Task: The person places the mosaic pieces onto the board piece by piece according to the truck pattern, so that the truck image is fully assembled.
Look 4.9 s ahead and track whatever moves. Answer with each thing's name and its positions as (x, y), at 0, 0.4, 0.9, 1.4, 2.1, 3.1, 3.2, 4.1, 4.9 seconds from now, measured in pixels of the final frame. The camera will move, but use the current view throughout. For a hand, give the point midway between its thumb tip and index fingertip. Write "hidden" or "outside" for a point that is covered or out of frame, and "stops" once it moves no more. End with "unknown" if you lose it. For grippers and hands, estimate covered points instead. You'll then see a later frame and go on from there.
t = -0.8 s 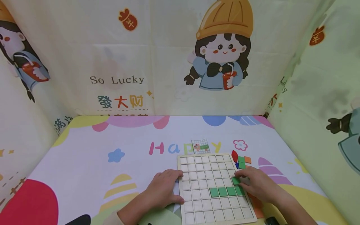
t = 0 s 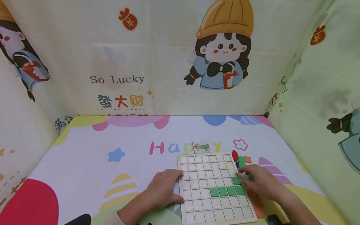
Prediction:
green square tile: (251, 177) (251, 177) (251, 175) (251, 176) (248, 177) (246, 176) (246, 176) (235, 173) (228, 177)
right hand: (240, 179) (249, 176) (253, 177) (253, 179) (250, 180) (245, 180) (246, 180) (235, 175) (227, 180)

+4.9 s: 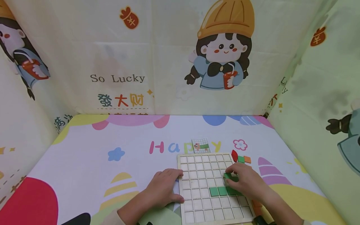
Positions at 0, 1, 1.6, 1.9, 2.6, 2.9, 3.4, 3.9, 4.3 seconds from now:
right hand: (226, 180) (226, 184) (226, 185) (226, 185) (229, 184) (230, 183) (238, 171) (242, 172) (243, 174)

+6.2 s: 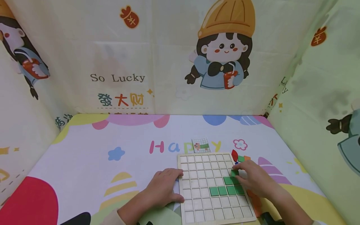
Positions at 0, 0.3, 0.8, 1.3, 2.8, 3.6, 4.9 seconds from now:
green square tile: (235, 173) (229, 176) (225, 178) (223, 179) (219, 181) stops
right hand: (234, 176) (229, 178) (225, 180) (223, 182) (220, 184) (233, 170) (242, 169)

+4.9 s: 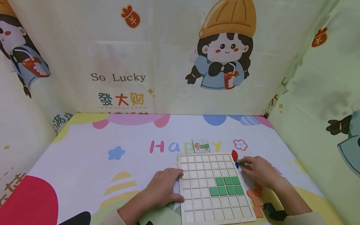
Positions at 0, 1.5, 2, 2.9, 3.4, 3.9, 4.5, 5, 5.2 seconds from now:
green square tile: (242, 163) (238, 165) (226, 170) (213, 178) (211, 180) stops
right hand: (242, 169) (239, 167) (226, 172) (212, 180) (211, 182) stops

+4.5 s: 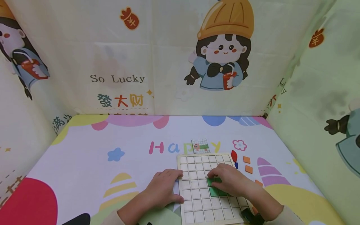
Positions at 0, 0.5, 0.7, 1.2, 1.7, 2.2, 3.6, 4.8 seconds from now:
orange square tile: (249, 169) (249, 169) (249, 169) (249, 169) (249, 169) (249, 169) (244, 170) (217, 173)
right hand: (210, 185) (210, 185) (210, 185) (216, 177) (233, 171) (244, 170) (244, 173) (216, 175)

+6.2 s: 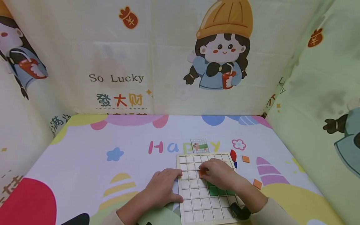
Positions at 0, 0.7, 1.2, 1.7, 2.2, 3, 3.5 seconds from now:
right hand: (200, 176) (198, 177) (198, 178) (210, 169) (228, 168) (252, 176) (256, 181)

